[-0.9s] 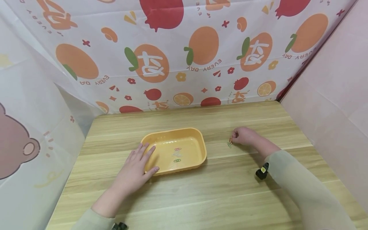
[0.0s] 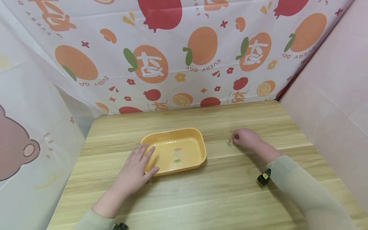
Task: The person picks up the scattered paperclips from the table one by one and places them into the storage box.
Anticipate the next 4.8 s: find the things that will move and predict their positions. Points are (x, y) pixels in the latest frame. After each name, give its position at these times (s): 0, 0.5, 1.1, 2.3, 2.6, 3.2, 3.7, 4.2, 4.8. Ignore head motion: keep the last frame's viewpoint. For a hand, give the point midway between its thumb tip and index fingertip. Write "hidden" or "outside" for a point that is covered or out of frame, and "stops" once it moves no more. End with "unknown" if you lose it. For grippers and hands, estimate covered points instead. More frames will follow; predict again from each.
pink paperclip: hidden hidden (234, 136) (229, 132) (221, 131) (200, 132) (185, 137) (177, 142) (176, 149)
right hand: (224, 141) (223, 141) (225, 137) (220, 132) (212, 131) (192, 133) (176, 138) (168, 143) (167, 157)

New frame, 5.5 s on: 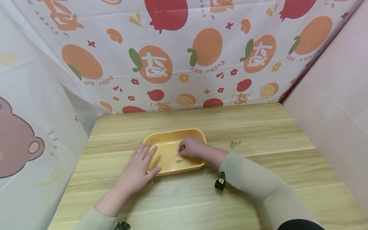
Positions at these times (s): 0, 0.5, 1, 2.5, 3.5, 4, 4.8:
right hand: (169, 155) (168, 150) (176, 137) (227, 141) (230, 142) stops

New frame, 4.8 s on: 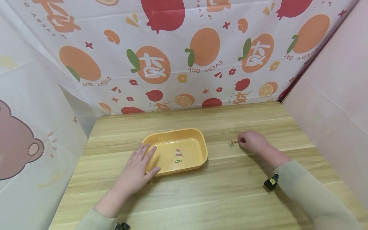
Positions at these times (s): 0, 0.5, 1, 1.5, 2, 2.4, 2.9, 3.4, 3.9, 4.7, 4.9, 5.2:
red paperclip: (237, 142) (238, 143) (238, 143) (237, 142) (238, 139) (237, 137) (233, 134) (221, 130) (201, 132) (181, 146) (181, 152) (181, 154)
right hand: (231, 144) (230, 145) (231, 145) (230, 144) (229, 141) (229, 139) (225, 135) (212, 132) (191, 133) (173, 147) (172, 153) (174, 158)

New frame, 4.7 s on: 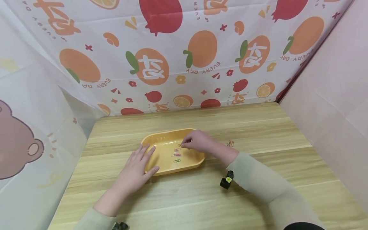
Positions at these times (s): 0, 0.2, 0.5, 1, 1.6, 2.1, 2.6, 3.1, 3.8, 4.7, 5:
red paperclip: (180, 146) (180, 152) (179, 154) (179, 157) stops
right hand: (172, 148) (170, 153) (173, 158) (171, 155) (169, 148) (186, 138) (208, 138) (227, 138) (226, 142) (224, 145) (223, 145)

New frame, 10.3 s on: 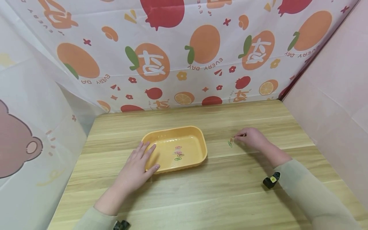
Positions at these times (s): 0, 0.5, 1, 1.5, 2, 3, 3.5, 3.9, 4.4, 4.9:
red paperclip: (233, 137) (228, 132) (213, 130) (196, 131) (185, 135) (181, 150) stops
right hand: (225, 138) (219, 135) (204, 132) (187, 132) (176, 136) (173, 151) (172, 152) (169, 147) (175, 139) (190, 134)

